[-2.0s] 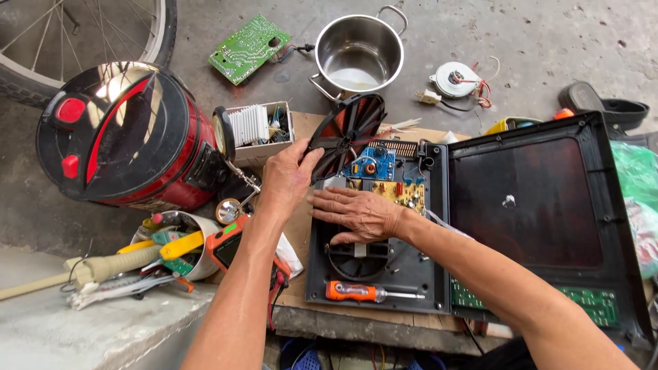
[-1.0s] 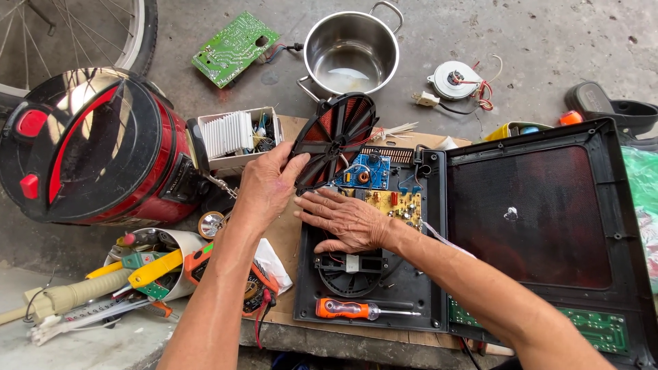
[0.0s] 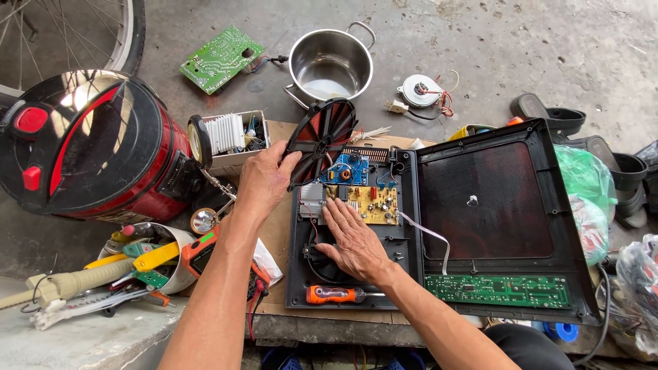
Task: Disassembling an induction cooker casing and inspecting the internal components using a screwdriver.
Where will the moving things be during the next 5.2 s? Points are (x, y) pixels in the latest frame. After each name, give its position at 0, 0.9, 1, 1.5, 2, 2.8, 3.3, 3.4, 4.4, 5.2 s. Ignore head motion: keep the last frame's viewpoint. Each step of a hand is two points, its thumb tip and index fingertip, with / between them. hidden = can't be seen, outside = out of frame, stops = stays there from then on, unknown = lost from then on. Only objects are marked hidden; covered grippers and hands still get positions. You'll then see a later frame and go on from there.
round copper induction coil on black frame: (321, 141) (317, 144) (318, 143) (318, 144) (318, 145) (317, 144) (319, 145) (319, 145) (317, 142) (346, 151)
left hand: (298, 154)/(297, 158) (293, 157)/(296, 156) (293, 157)/(296, 156) (293, 157)/(296, 156) (293, 158)/(296, 158) (295, 158)/(297, 158) (297, 158)/(298, 159) (296, 158)/(298, 159) (295, 156)/(296, 159) (317, 176)/(323, 164)
right hand: (316, 247)/(324, 207) (315, 245)/(323, 207) (315, 245)/(323, 207) (314, 244)/(322, 208) (315, 244)/(323, 207) (312, 255)/(321, 221) (322, 239)/(336, 207) (321, 239)/(336, 207) (295, 230)/(304, 192) (351, 237)/(357, 219)

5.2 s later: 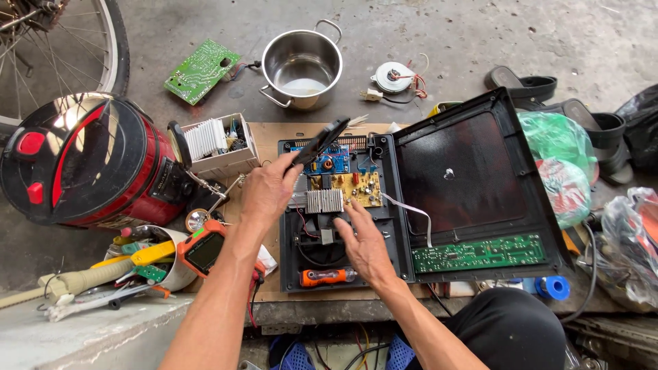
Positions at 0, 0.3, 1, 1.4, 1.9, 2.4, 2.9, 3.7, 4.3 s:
round copper induction coil on black frame: (321, 142) (335, 166) (337, 171) (336, 170) (332, 170) stops
left hand: (296, 168)/(301, 156) (322, 198)/(324, 176) (323, 204)/(328, 182) (322, 204)/(326, 180) (320, 204)/(324, 181) (322, 203)/(324, 182) (321, 202)/(323, 181) (322, 208)/(324, 185) (323, 209)/(324, 185)
right hand: (336, 223)/(342, 206) (381, 206)/(372, 203) (381, 190)/(380, 177) (364, 179)/(359, 175) (374, 187)/(367, 182) (377, 185)/(367, 165) (370, 188)/(365, 185) (374, 198)/(368, 198) (370, 191)/(366, 191)

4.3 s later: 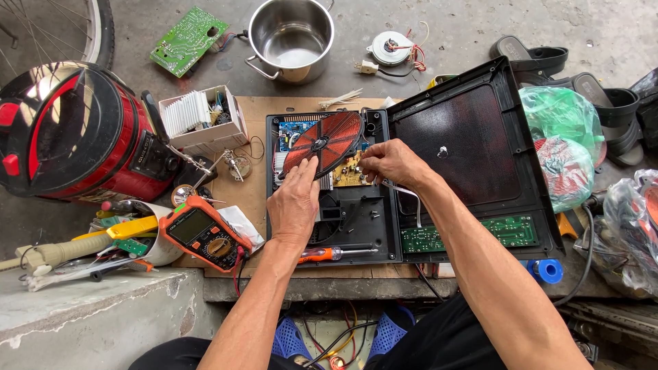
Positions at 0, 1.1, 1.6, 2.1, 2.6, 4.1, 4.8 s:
right hand: (363, 164)/(360, 164) (365, 170)/(360, 163) (362, 175)/(364, 173) (360, 175)/(357, 173) (365, 176)/(363, 178) (363, 175)/(368, 165) (365, 164)/(368, 161)

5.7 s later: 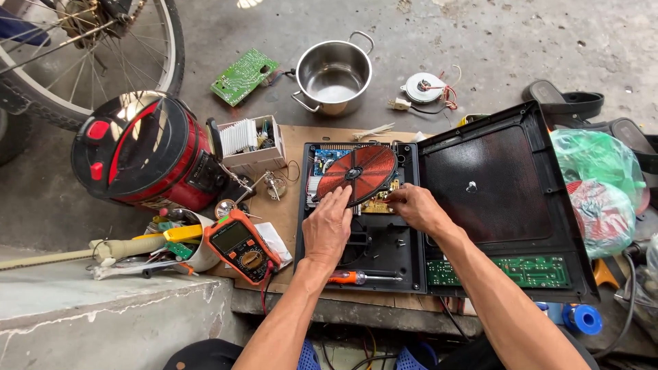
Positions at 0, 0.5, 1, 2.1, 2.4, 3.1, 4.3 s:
left hand: (347, 210)/(349, 185) (347, 210)/(349, 186) (351, 207)/(350, 185) (349, 210)/(349, 185) (349, 209)/(349, 185) (350, 210)/(351, 187) (298, 216)/(299, 201)
right hand: (388, 207)/(383, 202) (393, 208)/(390, 205) (396, 207)/(389, 200) (390, 206)/(392, 206) (391, 208)/(392, 206) (392, 206)/(394, 208) (399, 206)/(406, 194)

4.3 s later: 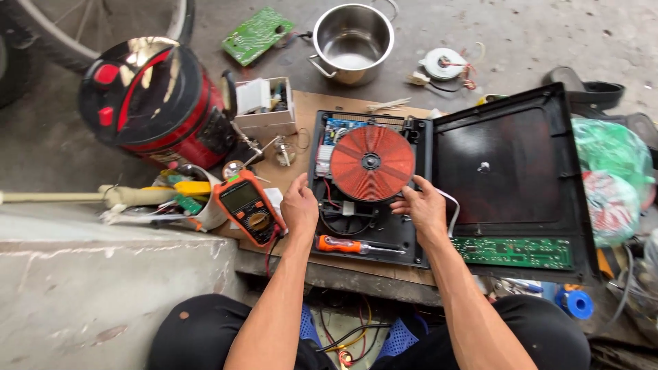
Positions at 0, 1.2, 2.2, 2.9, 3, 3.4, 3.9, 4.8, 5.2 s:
left hand: (305, 190)/(306, 176) (325, 183)/(321, 180) (328, 193)/(325, 191) (331, 194)/(323, 192) (327, 194)/(322, 194) (331, 195)/(328, 195) (334, 196)/(333, 192) (325, 185)/(322, 184) (325, 186)/(323, 184)

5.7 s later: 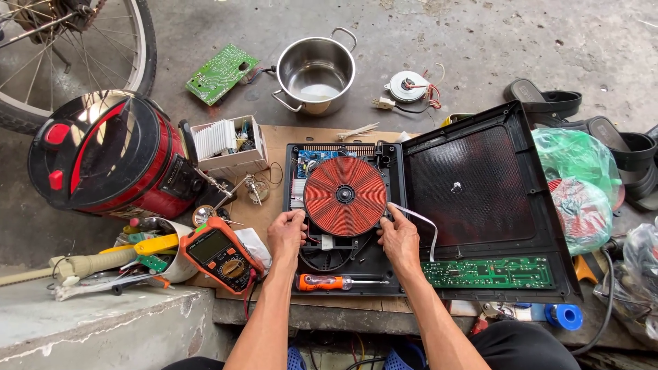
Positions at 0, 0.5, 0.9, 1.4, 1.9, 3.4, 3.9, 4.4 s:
left hand: (302, 216)/(301, 213) (301, 215)/(300, 214) (300, 215)/(300, 215) (299, 214)/(298, 213) (297, 213)/(296, 213) (338, 325)/(336, 312) (350, 323)/(350, 311) (322, 230)/(318, 219)
right hand: (384, 221)/(388, 207) (383, 220)/(384, 214) (389, 225)/(383, 220) (372, 231)/(378, 223) (373, 231)/(377, 224) (390, 247)/(395, 248) (396, 232)/(395, 223) (394, 223)/(395, 217)

